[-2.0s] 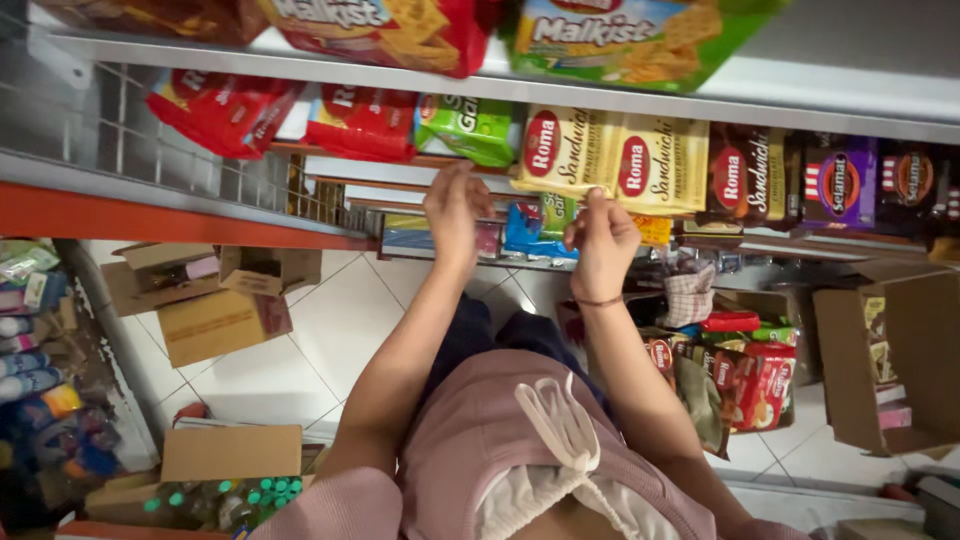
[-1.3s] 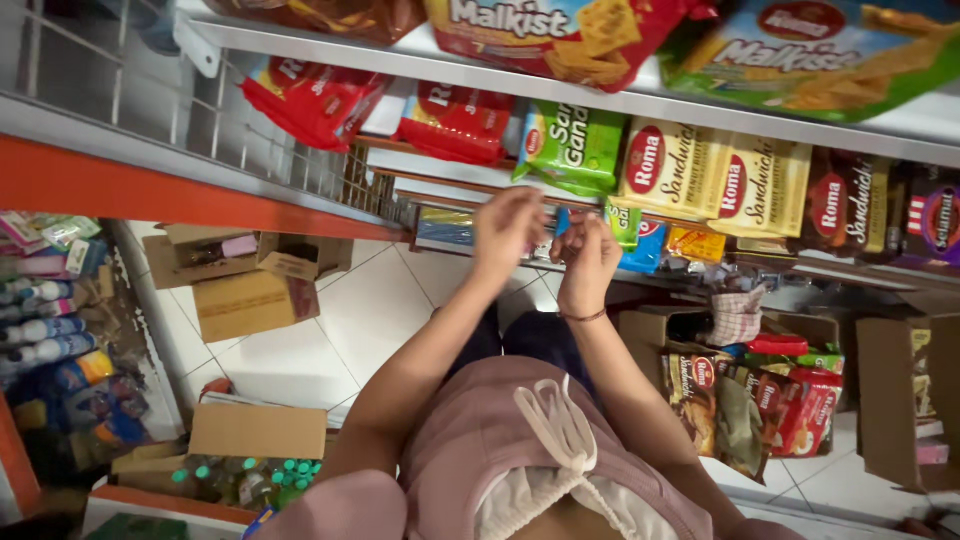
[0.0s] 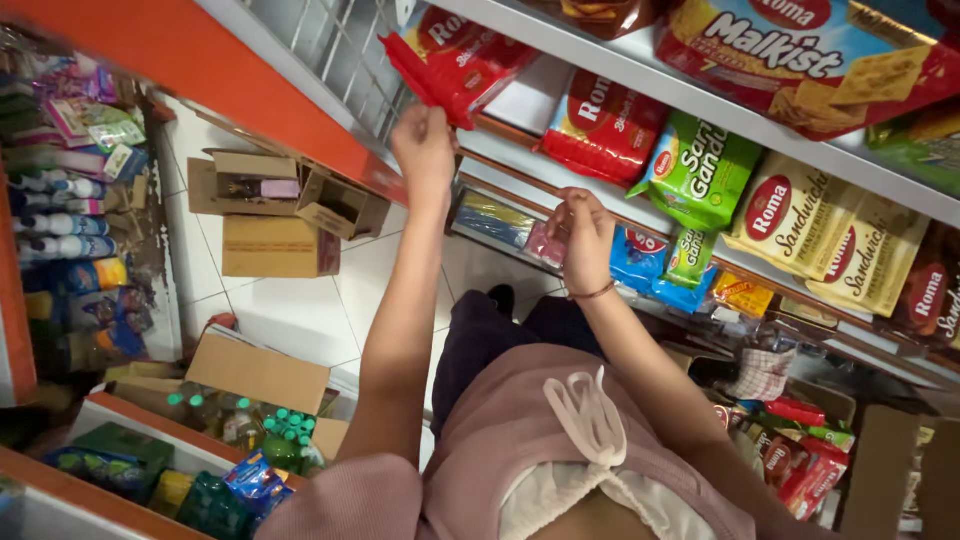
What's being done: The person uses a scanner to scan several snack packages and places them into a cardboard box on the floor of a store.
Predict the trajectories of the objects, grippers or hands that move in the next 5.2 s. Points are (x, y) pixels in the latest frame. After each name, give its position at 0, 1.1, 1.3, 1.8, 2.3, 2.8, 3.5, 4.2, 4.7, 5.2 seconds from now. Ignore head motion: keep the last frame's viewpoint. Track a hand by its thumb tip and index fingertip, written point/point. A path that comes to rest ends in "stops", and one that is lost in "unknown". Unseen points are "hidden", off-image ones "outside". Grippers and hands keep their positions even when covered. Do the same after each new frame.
brown Roma Sandwichi chocolate pack: (775, 481) (775, 481) (775, 481) (775, 481) (749, 511) outside outside outside outside outside
red and white checked cloth: (763, 368) (763, 368) (763, 368) (763, 368) (763, 368) (763, 368) (758, 396) (810, 466) stops
left hand: (436, 108)/(446, 116) (688, 321)/(675, 335) (738, 385)/(720, 385) (680, 426)/(685, 415) (695, 450)/(708, 434) outside (701, 388)/(725, 385) (649, 371)/(653, 363) (644, 371)/(645, 362) (679, 388)/(690, 369)
right hand: (575, 193)/(558, 197) (694, 351)/(685, 342) (726, 441)/(718, 432) (681, 511)/(683, 518) (663, 489)/(664, 500) (710, 517)/(709, 498) outside/(724, 527) outside/(734, 512) outside/(717, 518) outside/(746, 518)

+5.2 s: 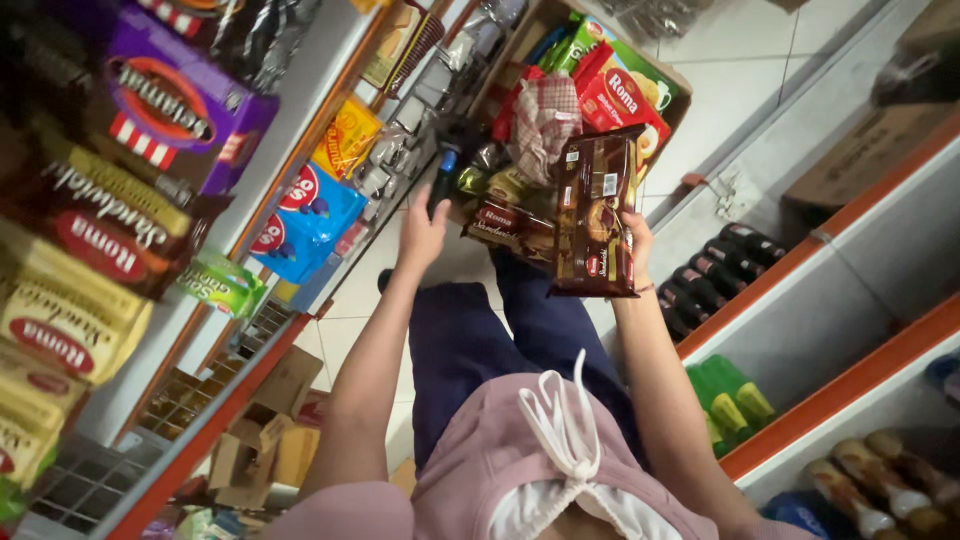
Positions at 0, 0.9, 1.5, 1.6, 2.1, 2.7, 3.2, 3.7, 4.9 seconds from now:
black barcode scanner: (444, 174) (451, 315) (343, 333) (311, 352) (225, 369) (171, 389) (121, 322) (114, 306) (558, 165)
brown Roma Sandwichi chocolate pack: (597, 212) (526, 214) (374, 378) (311, 418) (133, 441) outside outside outside (262, 279)
red Roma Biskuit Kelapa pack: (619, 96) (619, 96) (619, 96) (619, 96) (619, 96) (619, 96) (619, 96) (619, 96) (594, 142)
red and white checked cloth: (543, 123) (543, 123) (543, 123) (543, 123) (543, 123) (543, 123) (543, 123) (543, 123) (528, 153)
left hand: (441, 206)/(425, 182) (459, 372)/(452, 336) (383, 379)/(362, 342) (358, 398)/(339, 351) (293, 408)/(255, 363) (233, 425)/(164, 360) (200, 345)/(165, 327) (188, 327)/(150, 294) (558, 190)/(553, 160)
right hand: (627, 211)/(604, 193) (565, 151)/(529, 145) (444, 311)/(393, 216) (394, 342)/(347, 215) (321, 379)/(248, 276) (241, 292)/(214, 229) (161, 177)/(165, 151) (144, 179)/(165, 148) (597, 194)/(614, 185)

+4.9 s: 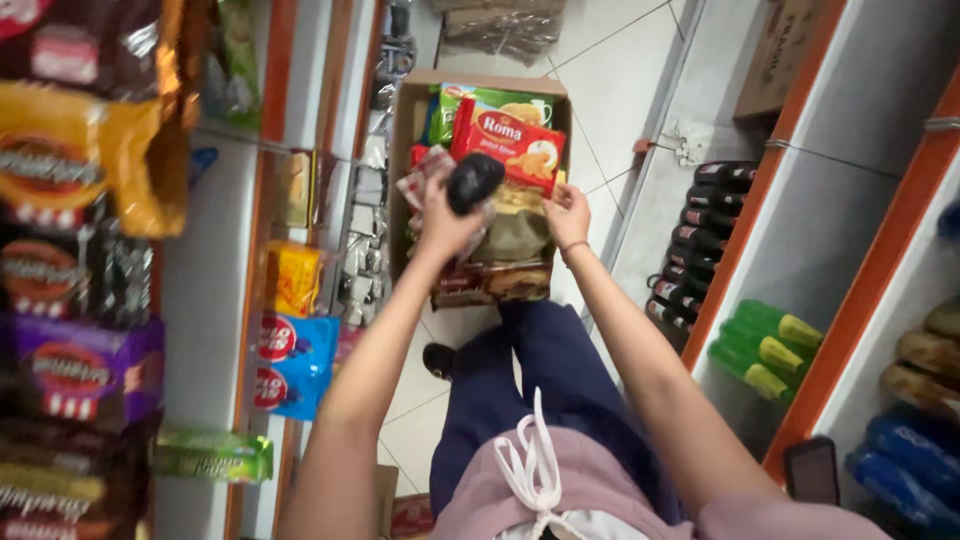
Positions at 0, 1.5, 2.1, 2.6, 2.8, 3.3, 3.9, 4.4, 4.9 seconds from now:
black barcode scanner: (474, 183) (310, 352) outside outside outside outside outside outside outside
red Roma Biskuit Kelapa pack: (510, 144) (448, 283) (249, 419) outside outside outside outside outside outside
red and white checked cloth: (427, 185) (420, 134) stops
left hand: (484, 208)/(467, 179) (349, 375)/(332, 352) outside outside outside outside outside outside outside
right hand: (542, 194)/(559, 179) (515, 305)/(500, 246) (310, 418)/(300, 368) outside outside outside outside outside outside

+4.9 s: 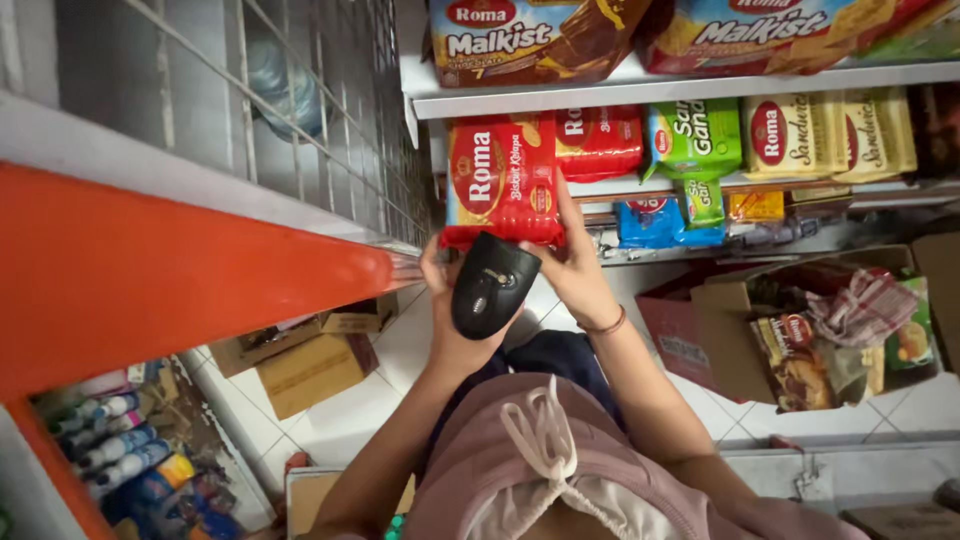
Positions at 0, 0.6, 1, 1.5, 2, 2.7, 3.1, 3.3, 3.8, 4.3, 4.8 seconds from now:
black barcode scanner: (490, 285) (509, 257) (514, 245) (521, 257) (614, 307) (681, 362) (665, 353) (675, 355) (777, 414) (813, 432) (804, 413)
brown Roma Sandwichi chocolate pack: (795, 360) (795, 360) (795, 360) (795, 360) (795, 360) (795, 360) (727, 403) (715, 403) (777, 417) (851, 426) (783, 401)
red Roma Biskuit Kelapa pack: (502, 180) (514, 164) (522, 168) (531, 170) (515, 195) stops
left hand: (521, 304)/(509, 267) (528, 269)/(518, 227) (527, 259)/(519, 226) (539, 269)/(525, 232) (629, 328)/(622, 312) (679, 385)/(668, 373) (664, 375)/(657, 360) (675, 376)/(671, 363) (775, 444)/(789, 395) (796, 449)/(813, 428) (775, 422)/(810, 399)
right hand: (524, 248)/(557, 175) (547, 209)/(552, 190) (555, 210)/(559, 197) (558, 208)/(563, 192) (657, 291)/(662, 273) (722, 423)/(727, 422) (719, 413)/(728, 427) (723, 415)/(699, 414) (787, 446)/(769, 437) (894, 445)/(853, 387) (830, 404)/(793, 362)

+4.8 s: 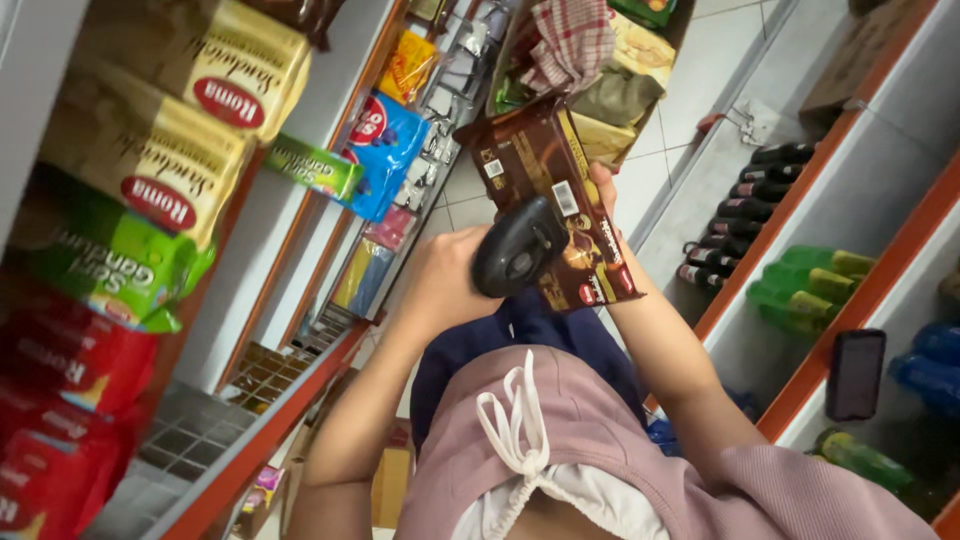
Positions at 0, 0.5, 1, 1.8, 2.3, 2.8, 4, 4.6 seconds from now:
black barcode scanner: (518, 247) (412, 278) (324, 317) (287, 278) (336, 140) (259, 70) (553, 110) (587, 117)
brown Roma Sandwichi chocolate pack: (552, 202) (423, 255) (226, 298) (110, 124) outside outside outside outside
yellow Roma Sandwichi pack: (638, 52) (638, 52) (638, 52) (638, 52) (638, 52) (638, 52) (638, 52) (614, 89)
left hand: (505, 282)/(508, 232) (443, 318)/(438, 278) (374, 348)/(351, 303) (351, 289)/(244, 214) (408, 147)/(316, 84) (335, 76)/(206, 24) (567, 125)/(553, 116) (585, 134)/(582, 95)
right hand: (585, 163)/(532, 155) (474, 190)/(464, 153) (428, 297)/(381, 209) (376, 151)/(328, 80) outside outside (604, 105)/(614, 83) (618, 141)/(632, 152)

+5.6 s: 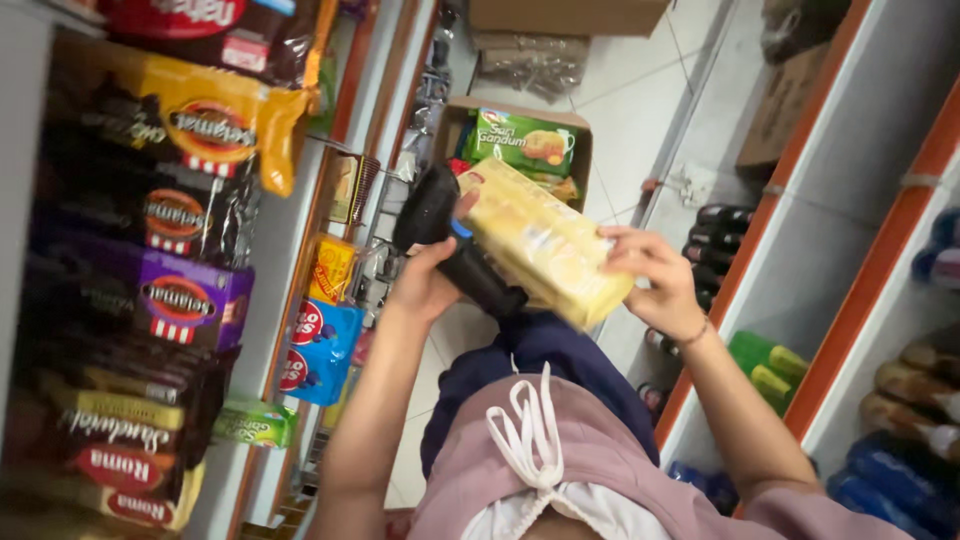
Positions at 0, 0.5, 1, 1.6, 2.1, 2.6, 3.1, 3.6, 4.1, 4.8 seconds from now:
black barcode scanner: (441, 225) (379, 303) (400, 332) (298, 317) (324, 397) (326, 482) (328, 511) outside (240, 453) (243, 416)
yellow Roma Sandwichi pack: (540, 243) (454, 229) (423, 212) (353, 298) (318, 296) (202, 361) (169, 432) (133, 453) (131, 358) (193, 275)
left hand: (450, 244)/(476, 196) (427, 339)/(399, 257) (419, 360)/(404, 342) (350, 343)/(315, 302) (379, 397)/(340, 372) (369, 474)/(318, 445) (361, 493)/(302, 482) (292, 535)/(192, 534) (284, 447)/(174, 437) (288, 403)/(181, 394)
right hand: (607, 275)/(603, 265) (592, 251)/(545, 205) (495, 275)/(501, 197) (461, 339)/(426, 361) (403, 324)/(394, 246) (194, 399)/(167, 322) (267, 485)/(190, 424) (245, 455)/(195, 405) (239, 348)/(225, 332) (252, 270)/(254, 263)

